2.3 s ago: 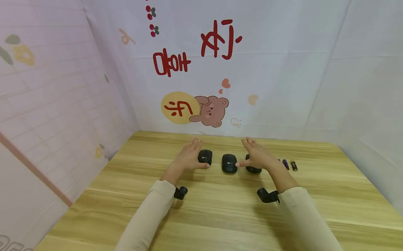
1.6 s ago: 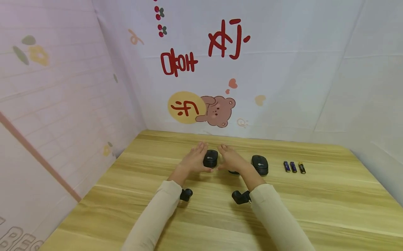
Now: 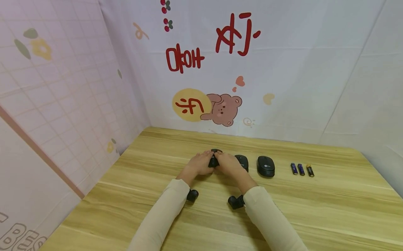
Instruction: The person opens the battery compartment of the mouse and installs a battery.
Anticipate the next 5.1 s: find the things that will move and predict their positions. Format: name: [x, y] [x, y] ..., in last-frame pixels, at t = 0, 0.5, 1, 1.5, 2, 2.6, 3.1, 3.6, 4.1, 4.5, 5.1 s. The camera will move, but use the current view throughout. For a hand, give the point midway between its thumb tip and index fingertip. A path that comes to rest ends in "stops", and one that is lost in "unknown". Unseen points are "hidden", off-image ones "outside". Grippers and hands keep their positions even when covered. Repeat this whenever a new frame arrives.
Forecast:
black wireless mouse: [215, 158] [213, 157] [216, 152] [223, 157] [229, 162] [230, 168] stops
left hand: [214, 161] [209, 158] [213, 154] [222, 155] [228, 157] [230, 161] stops
right hand: [215, 161] [214, 156] [219, 151] [228, 149] [234, 150] [236, 158] [235, 159] [235, 162] [236, 161] [236, 158] [237, 158]

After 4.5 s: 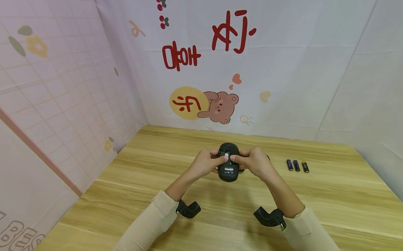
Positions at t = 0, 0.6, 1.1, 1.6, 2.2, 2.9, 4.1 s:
black wireless mouse: [229, 165] [229, 164] [229, 164] [228, 164] [226, 163] [219, 161] [204, 155]
black mouse battery cover: [230, 149] [232, 146] [233, 144] [233, 141] [232, 139] [223, 135] [218, 149]
left hand: [229, 157] [229, 157] [229, 158] [228, 157] [226, 157] [218, 154] [202, 149]
right hand: [233, 155] [234, 154] [233, 154] [233, 155] [232, 153] [224, 144] [218, 157]

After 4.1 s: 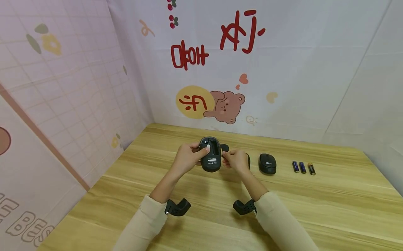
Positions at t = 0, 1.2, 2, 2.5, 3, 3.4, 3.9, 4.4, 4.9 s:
black wireless mouse: [210, 154] [214, 155] [219, 156] [222, 157] [224, 157] [227, 156] [231, 156] [237, 156] [240, 156]
black mouse battery cover: [224, 149] [222, 174] hidden hidden hidden hidden hidden hidden [224, 169]
blue AA battery: [295, 167] [295, 167] [295, 167] [295, 167] [297, 161] [289, 148] [267, 133] [259, 135] [256, 140]
left hand: [209, 148] [214, 150] [219, 149] [221, 149] [223, 150] [226, 150] [231, 149] [237, 149] [239, 150]
right hand: [223, 156] [223, 173] [241, 160] [296, 158] [296, 162] [286, 150] [262, 134] [255, 134] [251, 136]

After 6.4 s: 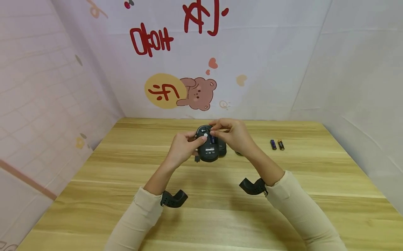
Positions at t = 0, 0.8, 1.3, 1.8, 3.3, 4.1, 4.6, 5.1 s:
black wireless mouse: [207, 144] [207, 144] [207, 145] [207, 145] [208, 145] [190, 140] [179, 144] [177, 150]
blue AA battery: [213, 137] [212, 139] [212, 139] [212, 140] [212, 139] [194, 135] [183, 139] [181, 146]
left hand: [206, 135] [206, 136] [206, 136] [207, 138] [207, 137] [187, 132] [176, 137] [174, 144]
right hand: [211, 133] [211, 134] [211, 135] [211, 136] [211, 132] [223, 128] stops

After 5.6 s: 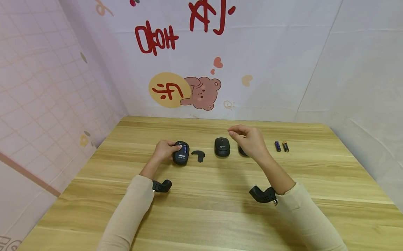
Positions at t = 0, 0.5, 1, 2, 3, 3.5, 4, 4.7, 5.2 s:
black wireless mouse: [222, 147] [222, 147] [222, 147] [222, 147] [222, 147] [222, 142] [224, 136] stops
left hand: [178, 146] [175, 146] [172, 140] [217, 143] [221, 149] [219, 144] [222, 136] [225, 133] [223, 133]
right hand: [229, 131] [229, 132] [232, 131] [222, 145] [224, 150] [225, 145] [227, 134] [229, 130] [230, 131]

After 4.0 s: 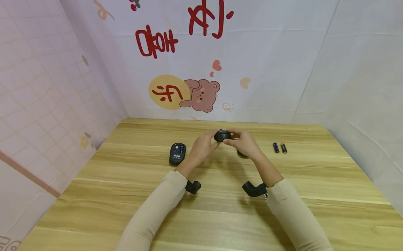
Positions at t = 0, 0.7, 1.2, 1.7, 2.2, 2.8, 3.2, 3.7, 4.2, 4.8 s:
black wireless mouse: [222, 136] [223, 135] [223, 138] [222, 139] [221, 144] [223, 148] [222, 149] stops
black mouse battery cover: hidden hidden [224, 129] [224, 128] [224, 132] [224, 135] [224, 137] [225, 138] [227, 135] [228, 131]

